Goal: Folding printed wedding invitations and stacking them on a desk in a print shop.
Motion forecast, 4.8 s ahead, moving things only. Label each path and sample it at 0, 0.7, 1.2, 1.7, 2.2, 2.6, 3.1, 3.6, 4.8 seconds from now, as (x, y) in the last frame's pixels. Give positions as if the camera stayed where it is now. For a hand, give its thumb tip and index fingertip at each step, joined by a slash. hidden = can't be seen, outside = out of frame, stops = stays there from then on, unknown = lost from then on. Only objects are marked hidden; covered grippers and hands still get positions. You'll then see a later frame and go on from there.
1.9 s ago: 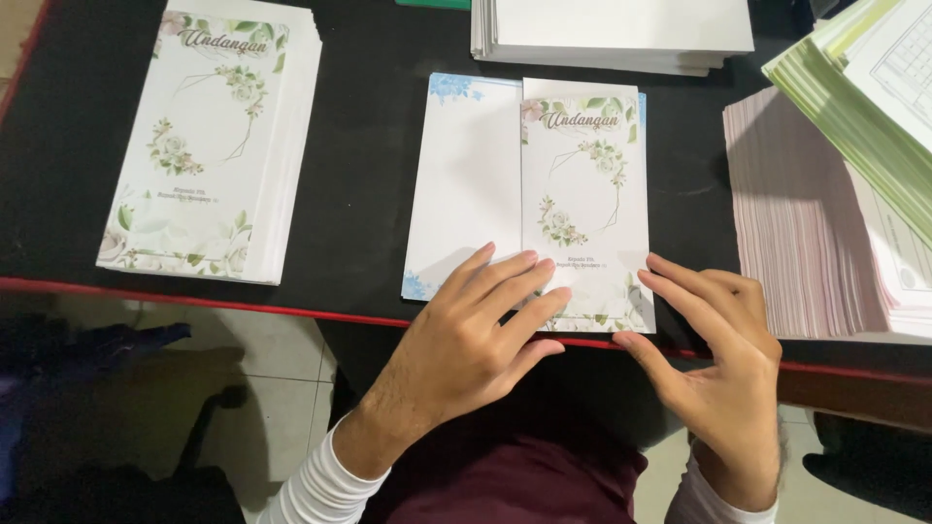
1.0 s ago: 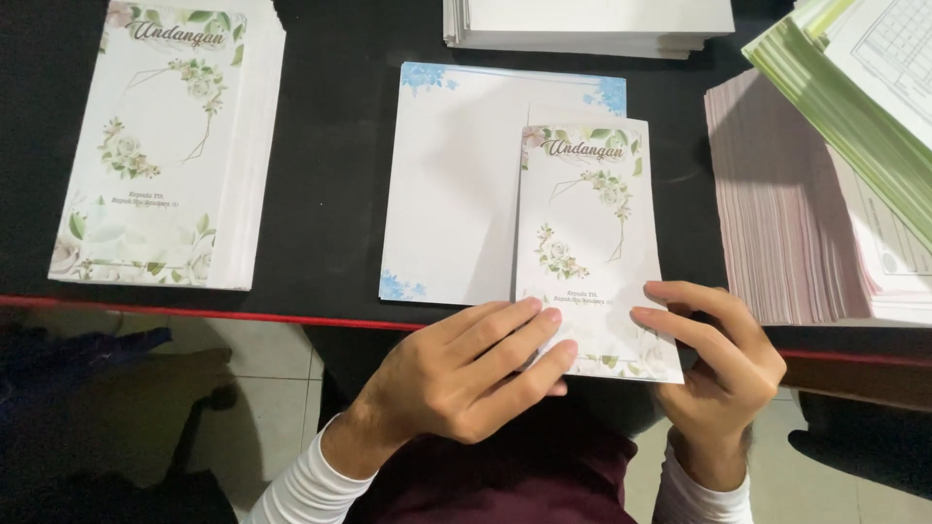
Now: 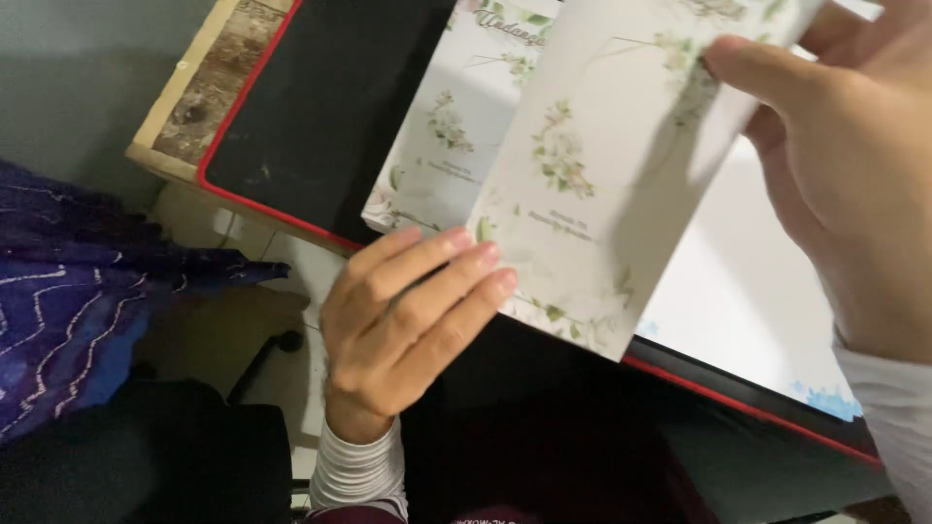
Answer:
floral invitation with white envelope inside: (619, 153) (488, 128) (495, 126) (477, 117) (473, 126) (471, 128) (473, 131) (471, 131) (479, 162)
left hand: (508, 271)/(511, 275) (393, 225)/(396, 209) (402, 224)/(395, 202) (405, 222)/(399, 203) (424, 252)/(399, 140) (425, 236)/(419, 170) (419, 235)/(417, 171) (428, 245)/(415, 172) (465, 262)/(433, 229)
right hand: (708, 52)/outside (539, 64)/(564, 0) (534, 57)/outside (585, 47)/outside (579, 157)/(481, 68) (566, 124)/(474, 77) (578, 138)/(481, 75) (563, 155)/(472, 79) (511, 153)/(419, 119)

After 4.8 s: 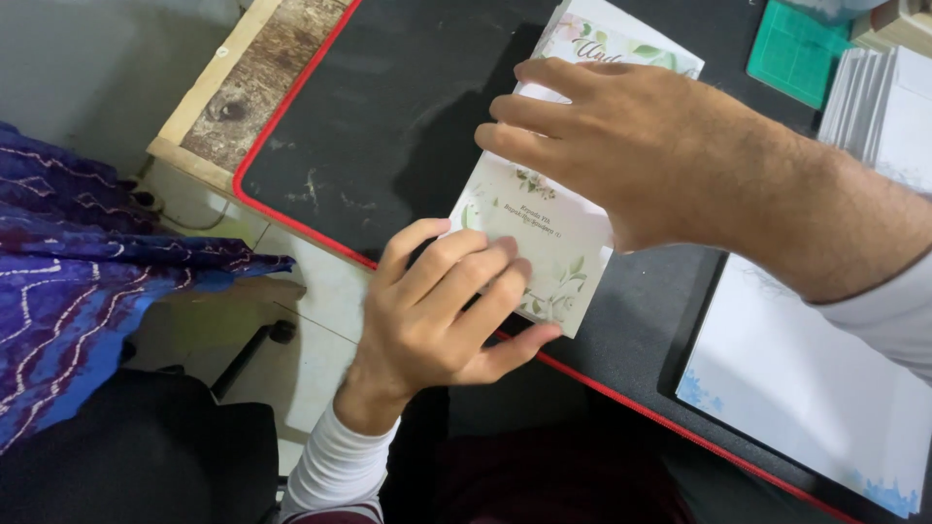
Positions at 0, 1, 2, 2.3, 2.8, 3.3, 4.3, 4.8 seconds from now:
floral invitation with white envelope inside: (561, 196) (564, 177) (570, 178) (570, 180) (564, 185) (580, 154) stops
floral invitation card with blue-cornered inside: (815, 371) (815, 371) (815, 371) (815, 371) (815, 371) (815, 371) (815, 371) (845, 333)
plain white envelope: (910, 116) (910, 116) (910, 116) (910, 116) (910, 116) (910, 116) (910, 116) outside
left hand: (562, 322)/(517, 275) (584, 337)/(526, 278) (602, 331)/(526, 281) (595, 335)/(522, 287) (601, 351)/(525, 289) (595, 352)/(523, 280) (835, 394)/(743, 347) (771, 357)/(786, 305)
right hand: (590, 187)/(500, 141) (543, 152)/(516, 56) (660, 114)/(567, 14) (691, 77)/(539, 41) (680, 94)/(537, 53) (533, 246)/(469, 150) outside outside

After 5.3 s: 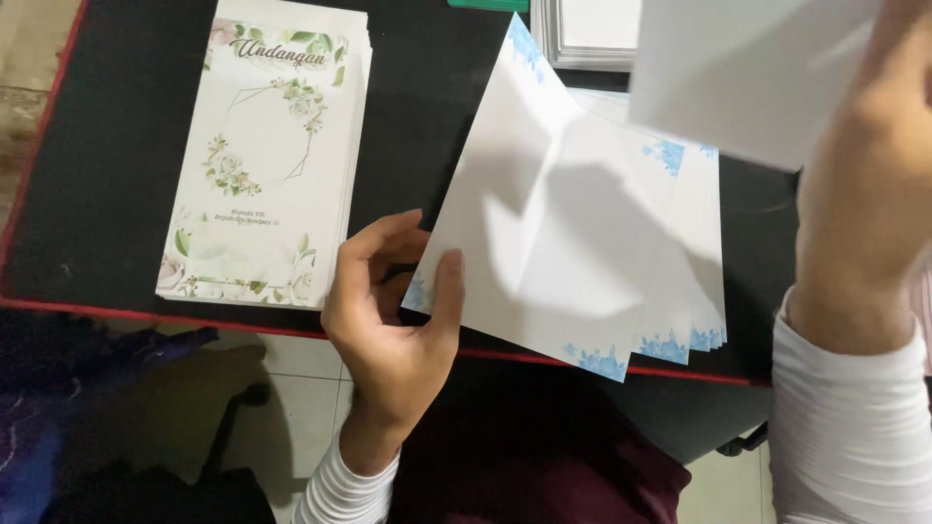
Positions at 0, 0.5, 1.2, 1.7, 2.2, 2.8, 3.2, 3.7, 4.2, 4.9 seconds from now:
floral invitation card with blue-cornered inside: (536, 218) (583, 222) (607, 239) (604, 244) (639, 299) (642, 295) (545, 231) (263, 157) (267, 165) (255, 165)
plain white envelope: (750, 65) (645, 241) hidden hidden hidden hidden hidden hidden hidden hidden
left hand: (456, 254)/(416, 221) (564, 371)/(548, 313) (570, 358)/(580, 349) (572, 358)/(577, 358) (573, 397)/(573, 394) (588, 398)/(595, 395) (487, 376)/(490, 376) (214, 284)/(216, 290) (190, 294)/(179, 262) (236, 321)/(174, 247)
right hand: (871, 49)/(859, 34) (698, 242)/(710, 194) (612, 389)/(641, 302) (614, 385)/(633, 324) (666, 335)/(688, 309) (643, 341)/(673, 296) (625, 244)/(571, 249) (350, 149)/(281, 159) (358, 178)/(280, 177) (359, 270)/(291, 195)

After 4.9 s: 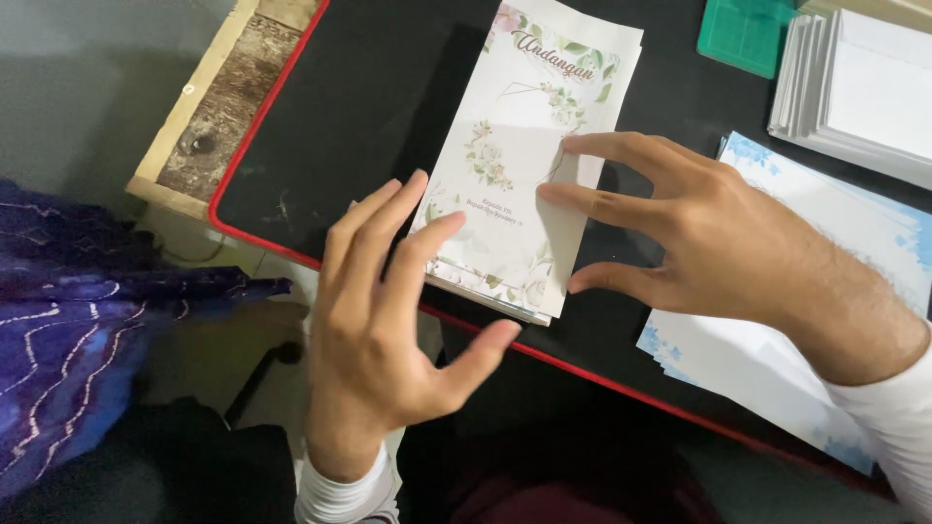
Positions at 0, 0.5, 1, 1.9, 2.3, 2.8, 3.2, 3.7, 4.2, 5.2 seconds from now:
floral invitation card with blue-cornered inside: (521, 160) (523, 164) (524, 167) (521, 173) (522, 178) (517, 184) (520, 164) stops
left hand: (513, 317)/(458, 224) (558, 301)/(474, 185) (562, 316)/(476, 195) (552, 325)/(471, 206) (555, 325)/(474, 211) (551, 325)/(467, 209) (561, 320)/(468, 204) (526, 367)/(514, 290) (535, 386)/(511, 294) (550, 392)/(512, 288)
right hand: (574, 287)/(545, 198) (570, 289)/(546, 194) (642, 62)/outside (629, 86)/(480, 23) (643, 61)/(505, 12) (510, 165)/(421, 62) (474, 233)/(413, 152) (468, 247)/(407, 157) (494, 203)/(441, 101) (527, 134)/(485, 54)

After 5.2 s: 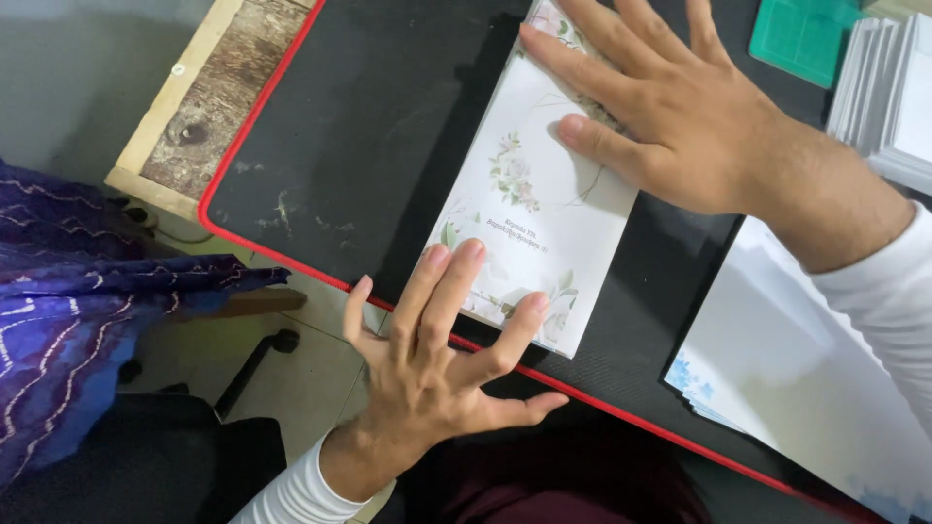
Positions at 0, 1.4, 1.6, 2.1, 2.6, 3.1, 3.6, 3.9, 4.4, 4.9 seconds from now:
floral invitation card with blue-cornered inside: (801, 357) (801, 357) (825, 312) (797, 289) (819, 328) (845, 311) (850, 339) (834, 342) (822, 335) (826, 344)
plain white envelope: (914, 95) (914, 95) (918, 146) (891, 152) outside (799, 338) hidden hidden hidden hidden
left hand: (571, 410)/(536, 296) (795, 398)/(791, 266) (777, 378)/(776, 276) (727, 325)/(722, 267) (762, 413)/(772, 329) (829, 490)/(861, 398) (781, 461)/(820, 407) (789, 453)/(798, 414) (783, 461)/(795, 412) (832, 476)/(804, 439)
right hand: (564, 126)/(522, 32) outside outside outside outside outside outside (914, 479)/(922, 409) (809, 486)/(862, 427) (798, 503)/(869, 434)

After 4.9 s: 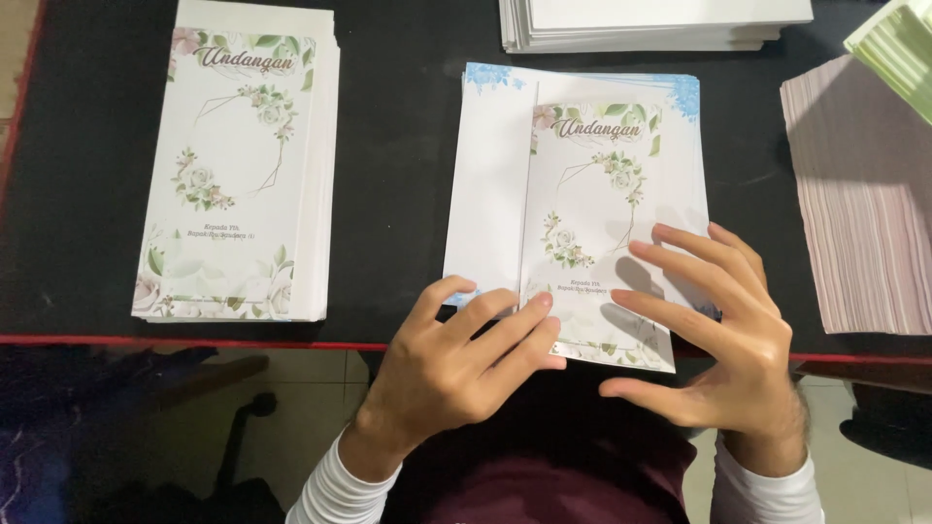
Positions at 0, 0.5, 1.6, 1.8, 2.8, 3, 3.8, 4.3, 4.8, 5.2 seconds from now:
floral invitation card with blue-cornered inside: (594, 233) (575, 317) (219, 183) (221, 182) (273, 178) (269, 179) (276, 181) (231, 190) (283, 182) (242, 186)
left hand: (572, 352)/(547, 329) (486, 424)/(487, 427) (160, 315)/(156, 297) (164, 317)/(164, 297) (192, 318)/(192, 273) (193, 315)/(189, 277) (318, 314)/(187, 264) (304, 315)/(191, 269) (320, 334)/(244, 280) (337, 342)/(279, 303)
right hand: (591, 384)/(619, 300) (639, 276)/(647, 279) (307, 126)/(308, 156) (326, 123)/(297, 153) (392, 71)/(211, 43) (370, 40)/(219, 44) (365, 42)/(229, 43) (356, 152)/(179, 123) (367, 177)/(236, 163) (343, 218)/(195, 184)

